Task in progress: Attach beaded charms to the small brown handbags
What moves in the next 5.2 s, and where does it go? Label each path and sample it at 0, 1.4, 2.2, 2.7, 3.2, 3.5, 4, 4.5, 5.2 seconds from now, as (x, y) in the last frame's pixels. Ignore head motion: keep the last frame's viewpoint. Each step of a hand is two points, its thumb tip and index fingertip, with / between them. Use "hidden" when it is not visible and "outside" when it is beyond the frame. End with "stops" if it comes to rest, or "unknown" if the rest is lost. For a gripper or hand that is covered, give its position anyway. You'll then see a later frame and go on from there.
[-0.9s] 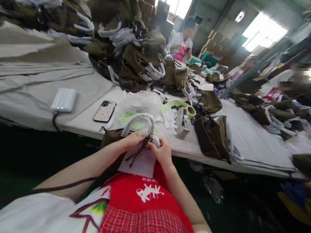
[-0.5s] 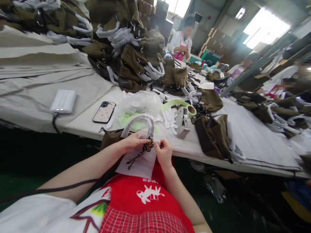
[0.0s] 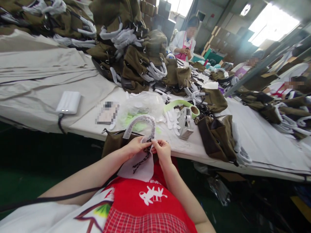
small brown handbag: (124, 142) (121, 142) (120, 144) (122, 145) (120, 142) (122, 144) (119, 148) (120, 146) (123, 150)
beaded charm with dark cord: (145, 153) (143, 149) (140, 150) (143, 142) (143, 153) (140, 156) (139, 146) (138, 150) (135, 153)
white tissue wrapping sheet: (138, 166) (136, 163) (133, 163) (135, 162) (134, 163) (134, 164) (129, 162) stops
left hand: (154, 144)/(151, 145) (148, 138)/(149, 142) (149, 140)/(149, 142) (148, 141)/(150, 142) (149, 141)/(148, 142) (149, 141)/(148, 142) (146, 140)/(146, 140) (146, 139)/(145, 141) (150, 137)/(147, 140)
right hand: (152, 140)/(154, 144) (154, 143)/(156, 149) (149, 138)/(148, 146) (152, 134)/(149, 146) (153, 136)/(150, 146) (153, 135)/(150, 145) (148, 144)/(145, 146) unknown

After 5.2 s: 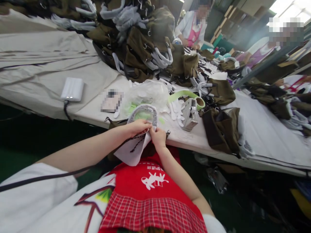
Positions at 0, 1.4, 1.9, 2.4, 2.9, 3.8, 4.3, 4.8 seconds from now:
small brown handbag: (127, 137) (130, 135) (129, 134) (129, 134) (130, 136) (128, 134) (128, 133) (130, 131)
white tissue wrapping sheet: (134, 148) (137, 150) (137, 150) (136, 151) (135, 150) (137, 150) (130, 147) (126, 143)
left hand: (154, 126)/(151, 129) (155, 130)/(153, 132) (155, 130)/(153, 133) (155, 130)/(153, 133) (155, 130)/(153, 134) (154, 131)/(152, 134) (151, 131)/(151, 134) unknown
right hand: (151, 126)/(152, 134) (156, 129)/(157, 132) (158, 129)/(157, 132) (155, 131)/(155, 132) (195, 116)/(193, 120) (154, 131)/(154, 136) (150, 129)/(154, 137) (152, 128)/(150, 139)

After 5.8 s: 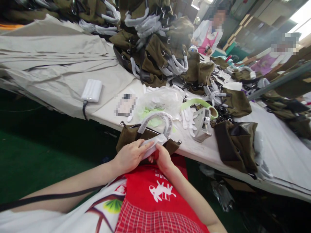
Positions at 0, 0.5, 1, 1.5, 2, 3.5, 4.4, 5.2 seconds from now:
white tissue wrapping sheet: (153, 146) (148, 152) (146, 154) (148, 152) (148, 151) (145, 154) (141, 143) (146, 147)
left hand: (144, 151)/(153, 142) (147, 152)/(151, 144) (157, 151)/(155, 154) (157, 150)/(154, 152) (158, 149)/(153, 153) (153, 147)/(151, 154) (133, 153)/(139, 151) (142, 153)/(141, 154)
right hand: (155, 143)/(149, 152) (155, 140)/(150, 147) (157, 140)/(148, 145) (173, 141)/(172, 146) (210, 129)/(207, 132) (152, 159)/(150, 153) (141, 145)/(140, 150) (161, 145)/(161, 149)

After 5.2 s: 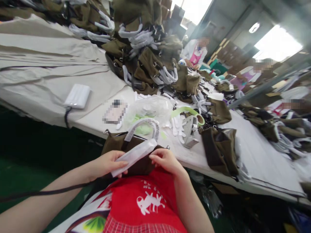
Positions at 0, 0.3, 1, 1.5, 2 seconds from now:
white tissue wrapping sheet: (135, 157) (134, 155) (142, 155) (145, 158) (142, 156)
left hand: (131, 164)/(129, 165) (132, 161)/(130, 161) (144, 163)/(140, 160) (144, 168)/(143, 170) (141, 160)/(140, 168)
right hand: (151, 154)/(151, 159) (200, 135)/(196, 138) (192, 147)/(192, 151) (141, 166)/(144, 174) (142, 162)/(144, 170)

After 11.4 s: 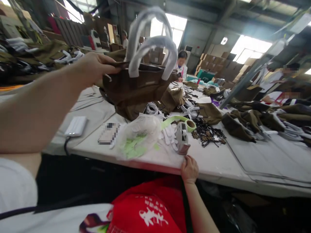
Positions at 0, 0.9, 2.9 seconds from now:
small brown handbag: (138, 84) (111, 195) (130, 180)
left hand: (120, 70)/(118, 67) (89, 195)/(91, 198) unknown
right hand: (185, 161)/(185, 157) (146, 162)/(139, 170) (133, 173)/(134, 171)

